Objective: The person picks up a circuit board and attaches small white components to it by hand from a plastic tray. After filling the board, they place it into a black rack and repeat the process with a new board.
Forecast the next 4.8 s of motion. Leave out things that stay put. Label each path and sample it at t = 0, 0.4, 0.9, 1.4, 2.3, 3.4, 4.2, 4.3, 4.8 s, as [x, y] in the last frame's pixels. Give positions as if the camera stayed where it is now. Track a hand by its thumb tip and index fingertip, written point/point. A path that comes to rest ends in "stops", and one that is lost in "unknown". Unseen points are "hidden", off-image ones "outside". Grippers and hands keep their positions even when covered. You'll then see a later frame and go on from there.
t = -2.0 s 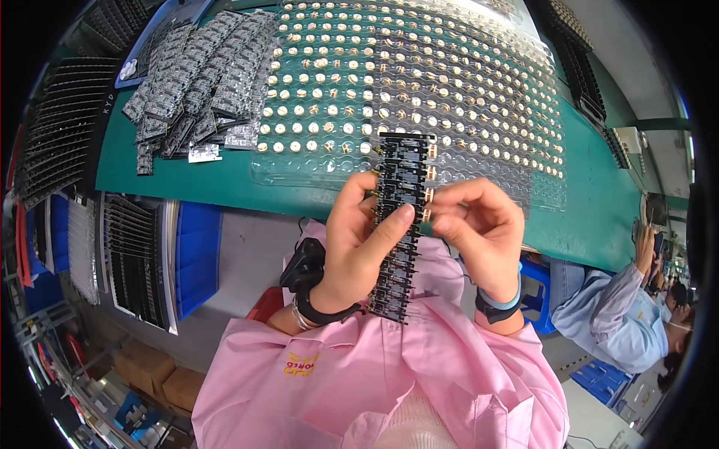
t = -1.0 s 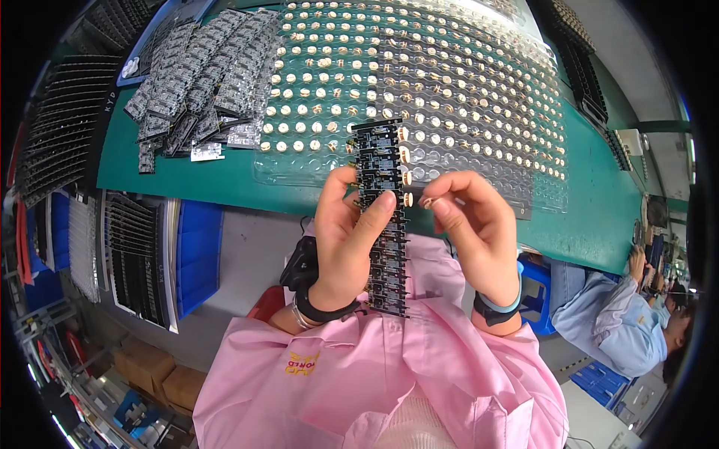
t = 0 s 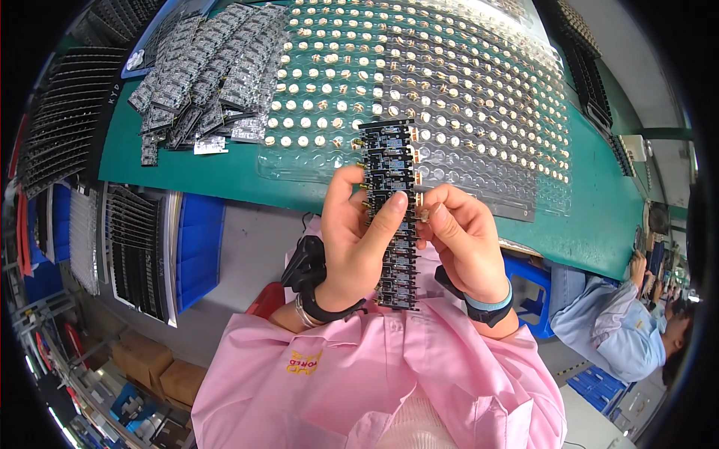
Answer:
black circuit board strip: [395, 213] [397, 215] [377, 209] [376, 210] [380, 207] [359, 202] stops
small white round component: [411, 194] [406, 192] [400, 189] [398, 188] [401, 185] [377, 176] stops
small white round component: [424, 214] [424, 215] [402, 209] [400, 209] [404, 206] [382, 198] stops
small white round component: hidden hidden hidden hidden [420, 221] [385, 218] stops
left hand: [400, 198]/[379, 174] [403, 198]/[382, 175] [383, 189]/[364, 167] [377, 185]/[367, 167] [381, 185]/[364, 164] [360, 179]/[346, 160] [351, 175]/[340, 160] stops
right hand: [437, 208]/[422, 208] [431, 209]/[421, 215] [449, 167]/[444, 155] [435, 151]/[424, 144] [421, 234]/[423, 213] [441, 185]/[434, 170] [424, 148]/[412, 142] [423, 146]/[413, 140] [430, 150]/[416, 142]

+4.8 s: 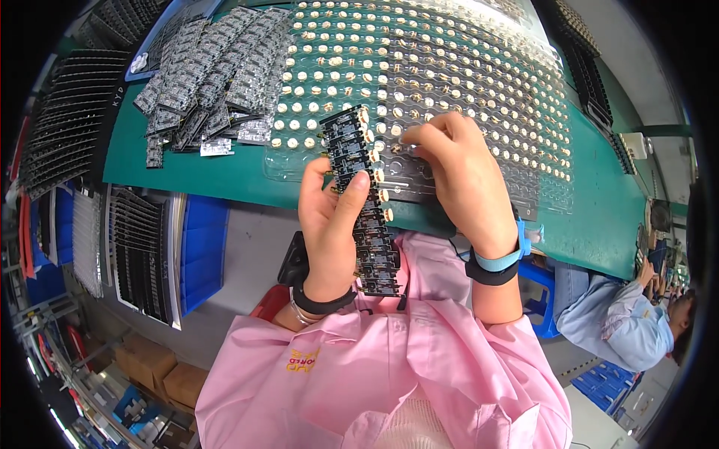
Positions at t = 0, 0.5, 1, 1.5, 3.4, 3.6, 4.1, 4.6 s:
black circuit board strip: [363, 202] [360, 203] [359, 203] [380, 200] [369, 200] [368, 201] [327, 201] [333, 198]
small white round component: [380, 175] [377, 176] [371, 178] [400, 175] [387, 174] [386, 175] [338, 166] [344, 167]
small white round component: [384, 195] [381, 196] [376, 198] [403, 197] [393, 195] [392, 197] [346, 187] [352, 186]
small white round component: [389, 214] [386, 216] [381, 217] [407, 218] [397, 216] [396, 217] [354, 208] [358, 206]
small white round component: hidden [403, 145] [414, 212] [423, 234] [402, 234] [399, 236] [361, 227] [364, 227]
left hand: [361, 174]/[349, 159] [358, 174]/[348, 157] [353, 177]/[342, 156] [378, 176]/[363, 158] [369, 176]/[350, 158] [368, 177]/[348, 159] [314, 169]/[313, 156] [321, 166]/[318, 154]
right hand: [435, 150]/[421, 142] [430, 148]/[417, 138] [425, 221]/[424, 212] [427, 244]/[420, 226] [410, 243]/[409, 229] [406, 244]/[407, 231] [415, 148]/[389, 144] [416, 142]/[402, 134]

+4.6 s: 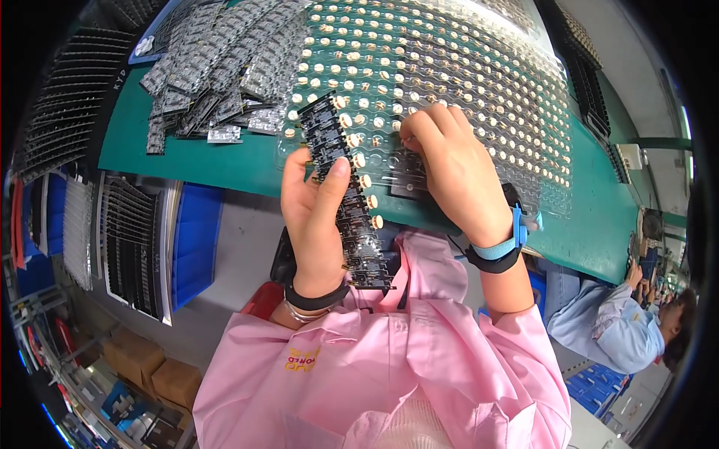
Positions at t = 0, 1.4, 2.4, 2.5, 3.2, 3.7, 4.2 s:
black circuit board strip: [346, 192] [372, 190] [317, 189] [314, 190] [327, 193] [338, 181] [340, 180]
small white round component: [359, 161] [388, 161] [319, 150] [317, 152] [336, 154] [348, 141] [350, 142]
small white round component: [366, 181] [394, 182] [329, 170] [327, 171] [345, 175] [358, 163] [360, 163]
small white round component: [372, 201] [401, 204] [339, 189] [336, 190] [352, 195] [367, 183] [369, 184]
small white round component: [377, 222] [405, 224] [348, 208] [346, 211] [359, 216] [374, 205] [377, 205]
small white round component: hidden [413, 236] [357, 228] [356, 229] [368, 237] [383, 224] [385, 225]
small white round component: hidden hidden [357, 139] [357, 139] [386, 149] [390, 242] [392, 243]
left hand: [336, 159]/[333, 147] [371, 159]/[348, 146] [311, 156]/[305, 145] [295, 153]/[293, 146] [313, 156]/[311, 144] [322, 144]/[324, 139] [325, 146]/[321, 140]
right hand: [428, 141]/[416, 132] [417, 239]/[418, 226] [420, 149]/[410, 142] [403, 141]/[388, 135] [409, 149]/[403, 142] [403, 247]/[402, 241] [404, 246]/[403, 235]

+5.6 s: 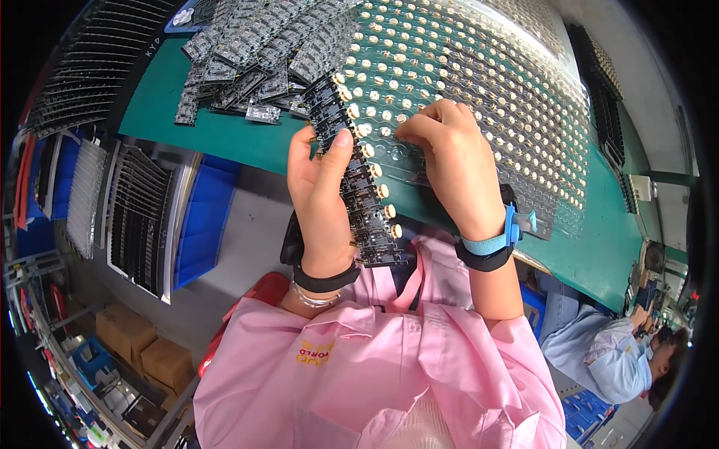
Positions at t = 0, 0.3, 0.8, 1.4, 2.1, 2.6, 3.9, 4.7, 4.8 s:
black circuit board strip: [353, 172] [350, 171] [353, 168] [353, 166] [350, 168] [528, 165] [626, 198] stops
small white round component: [361, 131] [358, 130] [361, 125] [361, 124] [348, 124] hidden hidden hidden hidden
small white round component: [390, 211] [388, 210] [396, 204] [399, 201] [395, 196] hidden hidden hidden hidden
small white round component: [397, 231] [395, 230] [404, 223] [408, 220] [407, 214] hidden hidden hidden hidden
small white round component: [397, 137] [412, 149] [415, 234] [419, 239] [417, 230] [555, 211] hidden hidden hidden
left hand: [338, 131]/[338, 126] [335, 130]/[335, 128] [339, 125]/[341, 125] [338, 126]/[335, 122] [334, 131]/[333, 121] [447, 172]/[436, 143] [337, 109]/[323, 98] [310, 115]/[301, 113] [308, 115]/[300, 112]
right hand: [431, 138]/[412, 129] [430, 148]/[423, 140] [428, 237]/[417, 226] [427, 249]/[424, 232] [424, 241]/[424, 220] [548, 223]/[553, 213] [627, 218]/[627, 218] stops

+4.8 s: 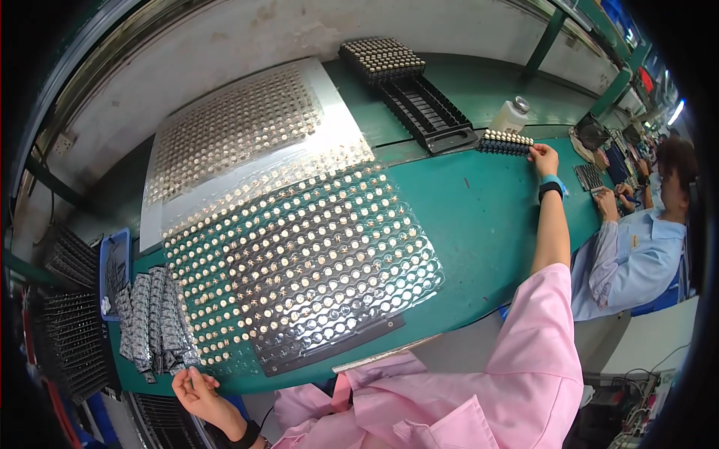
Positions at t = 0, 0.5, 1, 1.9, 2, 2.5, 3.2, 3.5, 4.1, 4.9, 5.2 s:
black circuit board strip: hidden hidden [140, 321] [143, 313] [135, 315] [240, 359] [305, 415] [308, 407] [262, 398] [291, 395] [292, 393]
small white round component: hidden hidden hidden [219, 355] [224, 358] [259, 380] [303, 404] [330, 417] [308, 417] [298, 374] [302, 368]
left hand: [190, 370]/[187, 369] [188, 376]/[182, 373] [149, 356]/[130, 354] [147, 336]/[132, 332] [142, 340]/[129, 337] [242, 416]/[223, 368] [306, 409]/[290, 393] [288, 414]/[264, 394] [258, 395]/[251, 377] [303, 401]/[265, 371] [303, 401]/[266, 372]
right hand: [531, 147]/[532, 146] [538, 150]/[541, 145] [447, 169]/[441, 158] [236, 351]/[226, 349] [237, 350]/[227, 348] [271, 380]/[267, 374] [318, 397]/[317, 390] [346, 417]/[342, 398] [314, 420]/[317, 403] [305, 379]/[307, 360] [309, 364]/[305, 358]

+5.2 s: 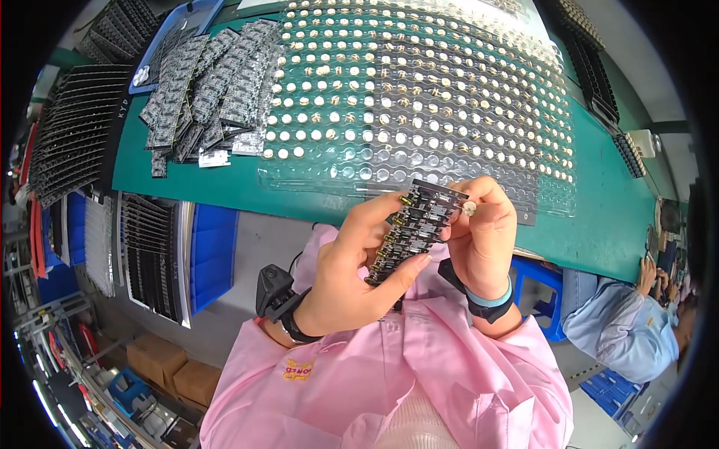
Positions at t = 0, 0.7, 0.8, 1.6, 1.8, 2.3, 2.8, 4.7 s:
black circuit board strip: [409, 241] [408, 243] [406, 242] [274, 237] [277, 237] [324, 245] [348, 251] [311, 241]
small white round component: [469, 208] [463, 211] [461, 209] [266, 157] [269, 154] [343, 160] [378, 175] [319, 152]
small white round component: hidden hidden hidden [288, 151] [303, 159] [360, 192] [378, 198] [328, 175]
left hand: [420, 259]/[400, 193] [420, 257]/[403, 195] [420, 257]/[403, 195] [270, 215]/[246, 182] [275, 217]/[250, 183] [336, 234]/[305, 178] [366, 243]/[330, 181] [321, 225]/[285, 174]
right hand: [483, 206]/[462, 198] [480, 204]/[454, 200] [479, 203]/[453, 200] [328, 150]/[306, 144] [325, 149]/[305, 144] [365, 203]/[363, 182] [385, 211]/[390, 184] [337, 218]/[337, 190]

